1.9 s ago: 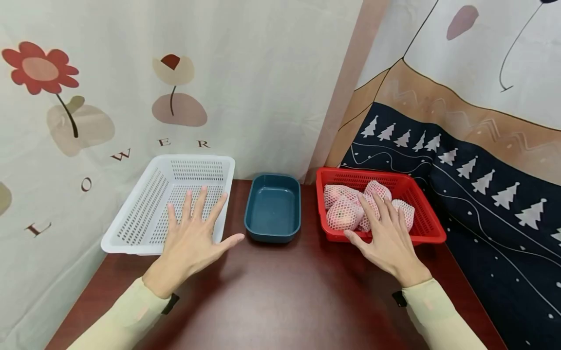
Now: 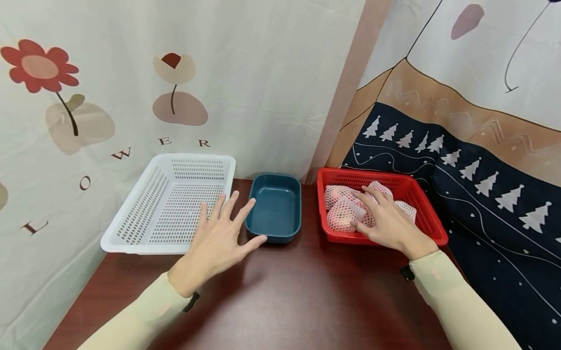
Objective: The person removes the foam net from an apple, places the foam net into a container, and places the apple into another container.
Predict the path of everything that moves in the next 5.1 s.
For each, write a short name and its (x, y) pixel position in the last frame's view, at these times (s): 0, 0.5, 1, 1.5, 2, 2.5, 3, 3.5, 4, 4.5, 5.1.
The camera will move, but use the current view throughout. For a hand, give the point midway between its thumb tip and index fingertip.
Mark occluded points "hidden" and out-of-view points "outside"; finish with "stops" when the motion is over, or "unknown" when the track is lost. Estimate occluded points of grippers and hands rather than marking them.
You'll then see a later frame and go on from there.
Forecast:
left hand: (251, 219) (260, 222) (273, 223) (284, 224) (291, 224) (300, 223) (310, 220) unknown
right hand: (346, 208) (344, 209) (340, 210) (337, 214) (333, 217) stops

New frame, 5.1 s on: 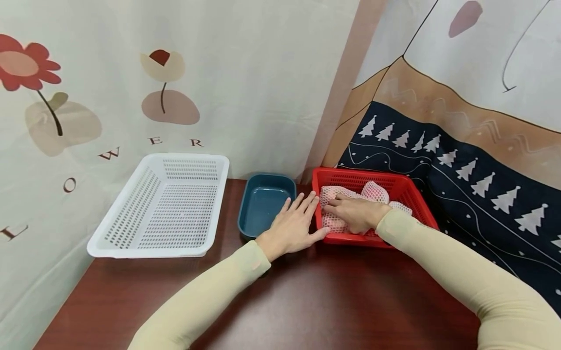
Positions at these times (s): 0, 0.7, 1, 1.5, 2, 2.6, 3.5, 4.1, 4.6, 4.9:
right hand: (327, 220) (326, 219) (326, 220) (326, 220) (328, 221) (327, 222) (329, 218) (332, 214) stops

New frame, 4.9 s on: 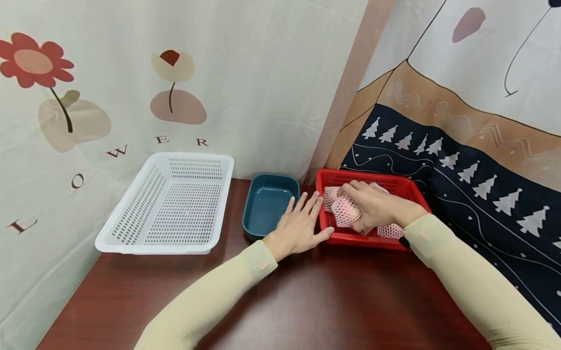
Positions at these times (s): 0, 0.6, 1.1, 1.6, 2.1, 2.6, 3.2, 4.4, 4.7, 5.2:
red and yellow apple: (347, 211) (349, 210) (349, 211) (346, 214) (341, 219) (336, 224) (330, 233) (309, 260) (304, 264) (299, 265)
white foam net: (347, 211) (349, 210) (349, 211) (346, 214) (340, 219) (336, 224) (329, 233) (308, 260) (304, 264) (298, 265)
left hand: (320, 214) (320, 214) (318, 213) (311, 215) (305, 217) (299, 224) (293, 228) (269, 238) (268, 242) (266, 247)
right hand: (338, 211) (339, 210) (340, 210) (336, 213) (331, 218) (325, 224) (317, 233) (296, 262) (291, 264) (286, 266)

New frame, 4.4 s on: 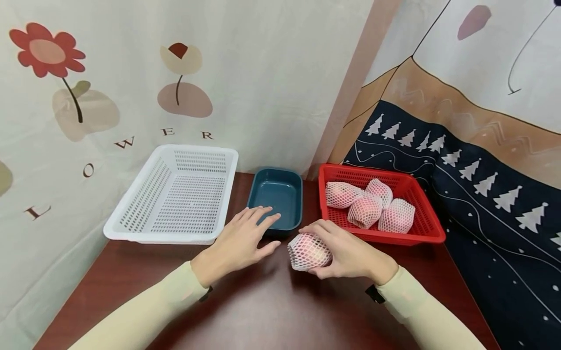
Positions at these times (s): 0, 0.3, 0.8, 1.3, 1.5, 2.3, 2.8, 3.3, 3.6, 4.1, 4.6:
red and yellow apple: (311, 252) (306, 256) (301, 257) (298, 259) (296, 259) (297, 259) (296, 258) (297, 251) (296, 249) (296, 244) (293, 243)
white foam net: (309, 252) (305, 256) (300, 257) (297, 259) (296, 259) (296, 259) (295, 258) (296, 251) (294, 249) (295, 244) (295, 244)
left hand: (272, 230) (271, 234) (269, 239) (267, 246) (268, 249) (266, 253) (263, 255) (265, 251) (267, 245) (268, 241) (271, 241)
right hand: (298, 254) (293, 256) (288, 257) (285, 260) (283, 261) (286, 259) (286, 258) (286, 251) (285, 248) stops

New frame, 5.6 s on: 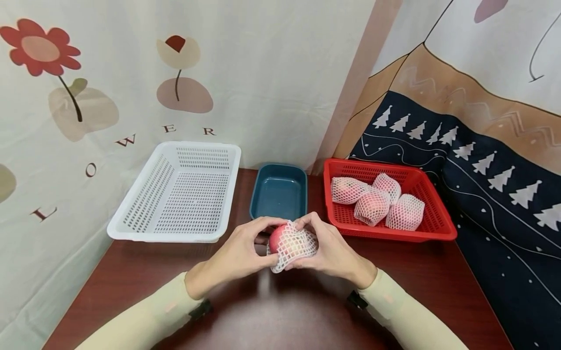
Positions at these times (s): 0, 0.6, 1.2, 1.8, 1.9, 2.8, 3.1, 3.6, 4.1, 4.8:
red and yellow apple: (290, 242) (291, 229) (289, 224) (288, 226) (287, 226) (280, 217) (276, 216) (272, 215) (265, 213) (258, 210)
white foam net: (295, 245) (296, 233) (302, 227) (302, 228) (303, 227) (305, 221) (306, 219) (310, 214) (310, 213) (305, 204)
left hand: (277, 241) (280, 228) (282, 223) (284, 225) (283, 224) (274, 214) (270, 213) (266, 211) (261, 209) (252, 207)
right hand: (285, 249) (287, 236) (293, 220) (298, 218) (300, 215) (304, 213) (307, 211) (312, 207) (311, 205) (307, 200)

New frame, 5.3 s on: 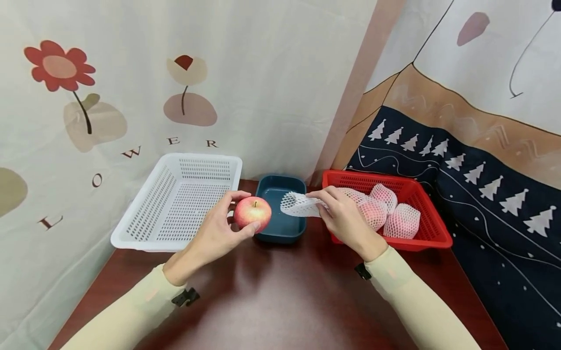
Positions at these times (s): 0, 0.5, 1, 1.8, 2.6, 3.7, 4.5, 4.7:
red and yellow apple: (252, 215) (249, 211) (244, 209) (240, 208) stops
white foam net: (302, 205) (300, 202) (297, 198) (291, 193) (284, 183) (277, 194) (279, 202) (279, 202)
left hand: (247, 210) (244, 207) (239, 204) (233, 202) stops
right hand: (304, 203) (301, 200) (297, 195) (288, 188) (279, 179) (271, 190) (273, 209) (273, 207)

